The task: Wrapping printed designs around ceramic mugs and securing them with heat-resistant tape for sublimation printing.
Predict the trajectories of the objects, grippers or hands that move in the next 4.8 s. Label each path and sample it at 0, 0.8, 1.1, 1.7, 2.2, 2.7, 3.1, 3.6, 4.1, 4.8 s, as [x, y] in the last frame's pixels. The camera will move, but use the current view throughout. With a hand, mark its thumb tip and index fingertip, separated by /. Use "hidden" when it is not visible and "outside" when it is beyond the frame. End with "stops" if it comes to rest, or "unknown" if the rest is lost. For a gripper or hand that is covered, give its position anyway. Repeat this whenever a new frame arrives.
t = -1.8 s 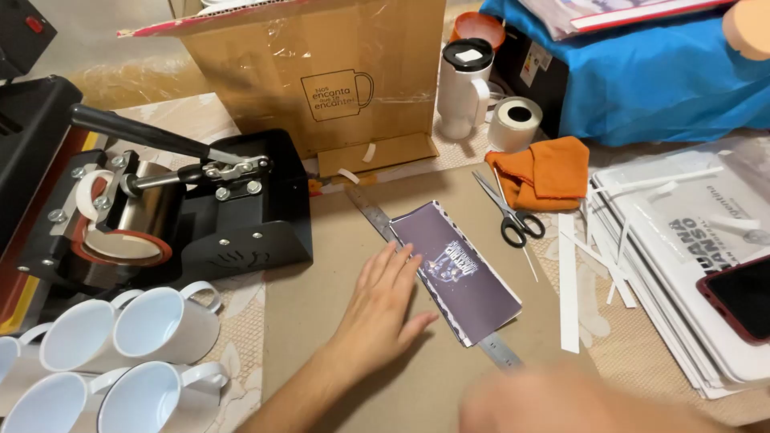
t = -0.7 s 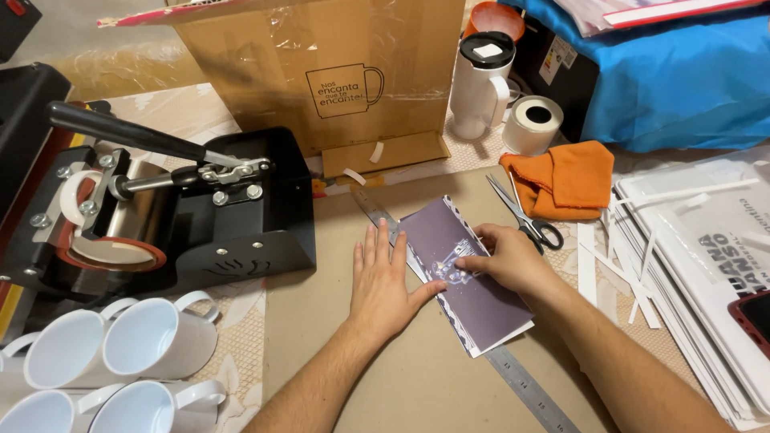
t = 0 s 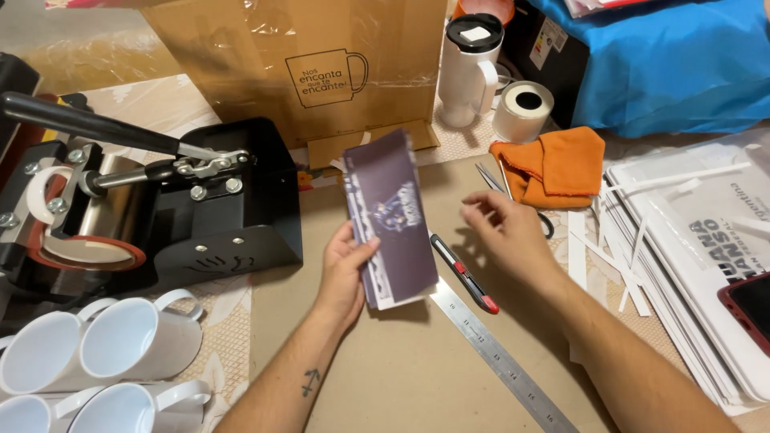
stack of printed design sheets: [390, 221] [402, 227] [411, 230] [472, 214] stops
purple printed design sheet: [395, 219] [407, 225] [419, 228] [478, 209] stops
red and black utility knife: [464, 274] [493, 189] [491, 203] [517, 179] [557, 155] [717, 190] stops
cardboard box flap: outside outside outside outside outside outside outside [276, 31] [298, 35] [319, 34]
left hand: [380, 241]/[373, 218] [385, 244]/[376, 219] [406, 251]/[391, 224] [399, 249]/[391, 228] [398, 253]/[388, 227] [400, 254]/[394, 233] [399, 257]/[393, 235] [325, 169]/[326, 154] [340, 67]/outside [340, 62]/outside
right hand: [460, 221]/[457, 212] [484, 211]/[493, 215] [451, 221]/[461, 215] [480, 210]/[499, 200] [561, 173]/[567, 156] [726, 198]/[713, 186] [686, 2]/outside [423, 46]/outside [375, 28]/outside outside

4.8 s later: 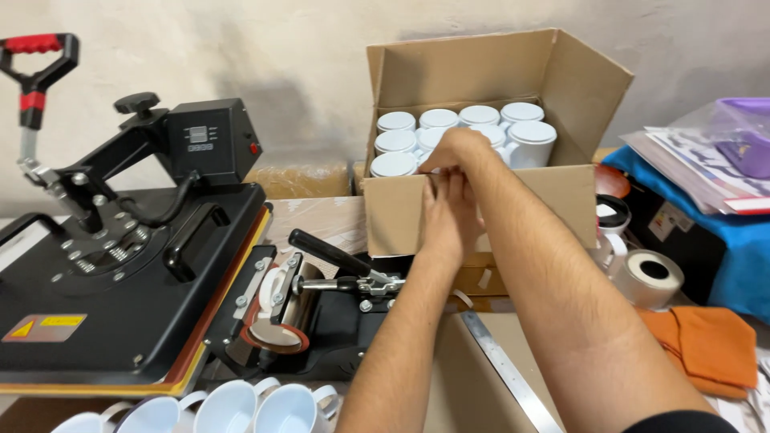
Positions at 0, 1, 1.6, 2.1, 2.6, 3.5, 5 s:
cardboard box flap: [481, 210] [478, 209] [504, 201] stops
white ceramic mug: [438, 161] [525, 89] outside outside outside outside outside
white tape strip: [462, 297] [462, 297] [462, 297] [462, 297] [463, 299] [538, 429] outside
left hand: [484, 224]/[468, 171] [486, 224]/[464, 167] outside/[573, 419] outside/[455, 427] outside/[454, 408] outside outside
right hand: [410, 177]/[445, 160] [562, 78]/[558, 43] outside outside/[528, 429] [473, 302]/[474, 297] [546, 430]/[545, 432] outside

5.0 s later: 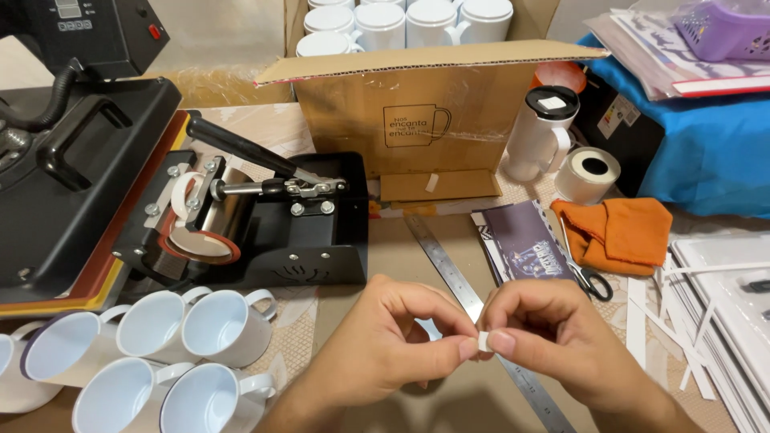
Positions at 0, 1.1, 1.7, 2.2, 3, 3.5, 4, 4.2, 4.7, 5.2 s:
white tape strip: [485, 342] [491, 336] [479, 320] [435, 327] [514, 336] [515, 330] [512, 333] [489, 302] [488, 282] [483, 285]
white tape backing strip: hidden [511, 338] [534, 337] [764, 213] hidden hidden hidden hidden hidden hidden
left hand: [479, 347]/[475, 350] [462, 330]/[459, 335] [453, 324]/[452, 333] [405, 309]/[423, 317] [469, 310]/[476, 304] [478, 318]/[486, 317] [478, 319]/[476, 320] [457, 293]/[456, 301] [451, 298]/[447, 296] [441, 296]/[444, 293]
right hand: [489, 338]/[498, 346] [541, 338]/[532, 333] [513, 349]/[570, 356] [761, 277]/outside [571, 329]/[548, 331] [574, 328]/[548, 325] [572, 341]/[542, 332] [589, 332]/[559, 249] [588, 285]/[587, 275] [591, 292]/[587, 261]

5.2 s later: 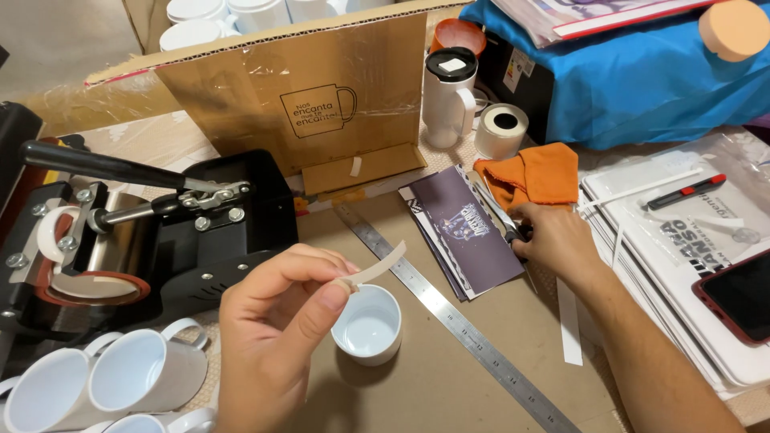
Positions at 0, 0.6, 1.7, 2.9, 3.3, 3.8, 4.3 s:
white tape strip: [377, 267] [393, 256] [363, 258] [275, 185] [194, 195] [221, 217] [129, 255]
short white tape piece: hidden hidden hidden [348, 219] [305, 231] [323, 270] [260, 309]
black-handled scissors: [505, 220] [451, 364] [362, 352] [351, 381] [555, 261] [535, 299] [535, 299]
left hand: [340, 287]/[345, 283] [347, 267]/[366, 270] [322, 264]/[334, 266] [287, 283]/[281, 203] [282, 304]/[199, 227] [288, 333]/[210, 248] [217, 385]/[114, 283]
right hand: [521, 242]/[514, 213] [438, 385]/[441, 339] [370, 380]/[398, 351] [369, 397]/[396, 370] [545, 290]/[559, 261] [506, 251]/[494, 227] [452, 213]/[426, 175]

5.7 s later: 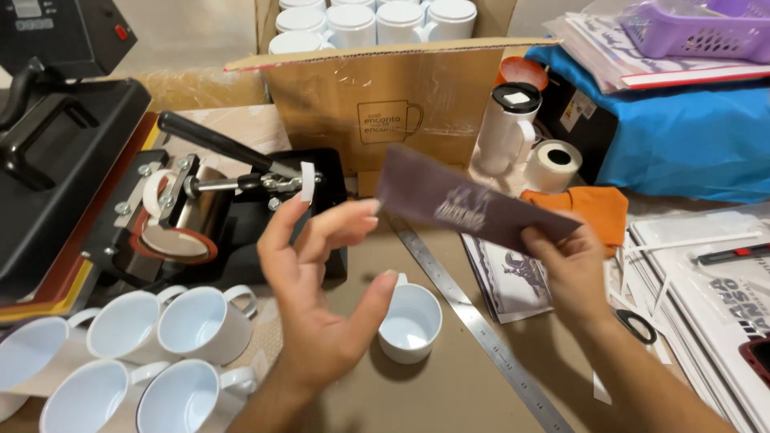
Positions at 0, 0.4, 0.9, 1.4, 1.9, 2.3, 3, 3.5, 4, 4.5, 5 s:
purple printed design sheet: [475, 204] [430, 254] [540, 246] [530, 276] [441, 319] [426, 324] [411, 370] [397, 372] [406, 355] [406, 333] [410, 326]
white ceramic mug: [408, 322] [408, 322] [416, 325] [413, 318] [409, 339] [409, 339] [404, 342] [399, 339] [406, 341] [416, 359] [413, 360]
white tape strip: [308, 182] [275, 298] [425, 237] [384, 260] [311, 294] [339, 265] [307, 316] [304, 322] [366, 369] [411, 424] [400, 425]
short white tape piece: [378, 207] [289, 254] [300, 257] [310, 259] [319, 262] [325, 274] [334, 296] [332, 303] [371, 290] [407, 326] [403, 323]
left hand: [388, 281]/[306, 210] [344, 316]/[272, 301] [402, 359]/[415, 245] [430, 368]/[394, 271] [373, 341]/[320, 285] [362, 314]/[337, 276] [364, 362]/[312, 326] [369, 366]/[310, 333] [418, 377]/[366, 373] [424, 394]/[412, 417] [422, 396]/[397, 413]
right hand: [526, 233]/[534, 218] [489, 259]/[492, 245] [587, 271]/[599, 249] [562, 294]/[571, 271] [477, 317]/[472, 304] [468, 325]/[463, 313] [456, 365]/[441, 327] [418, 359]/[419, 349] [439, 355]/[447, 358] [438, 338]/[425, 357] [431, 340]/[441, 366]

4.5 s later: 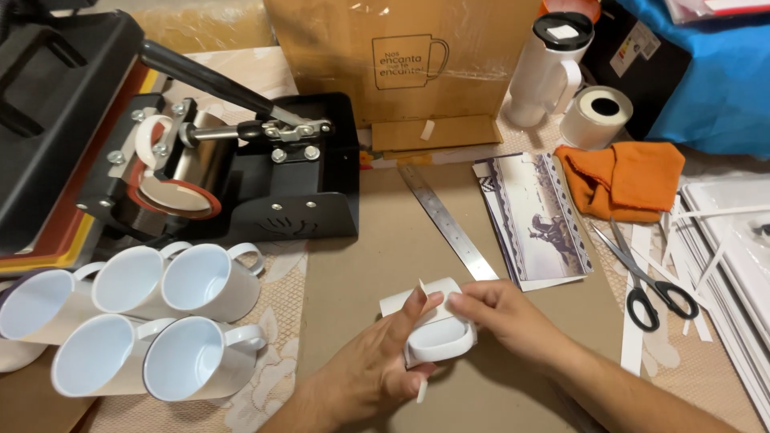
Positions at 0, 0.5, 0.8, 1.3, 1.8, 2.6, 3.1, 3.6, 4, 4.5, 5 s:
white tape strip: [422, 388] [411, 389] [383, 321] [392, 325] [403, 336] [401, 329] [397, 326] [388, 315] [377, 296] [374, 300] [342, 286]
short white tape piece: [422, 287] [418, 284] [395, 251] [401, 254] [423, 271] [425, 275] [424, 262] [480, 232] [454, 248] [459, 240] [475, 250]
left hand: [436, 356]/[424, 385] [434, 358]/[407, 380] [428, 356]/[390, 280] [430, 351]/[389, 337] [433, 352]/[403, 345] [431, 351]/[400, 337] [429, 349]/[396, 336] [426, 345]/[382, 313] [429, 349]/[392, 278] [426, 348]/[363, 313] [420, 356]/[346, 293]
right hand: [454, 301]/[440, 319] [447, 302]/[456, 329] [463, 347]/[422, 305] [447, 353]/[430, 314] [440, 258]/[424, 243] [435, 270]/[429, 254] [432, 270]/[431, 266] [470, 337]/[491, 235] [450, 346]/[453, 257] [452, 348]/[460, 252] [449, 349]/[475, 253]

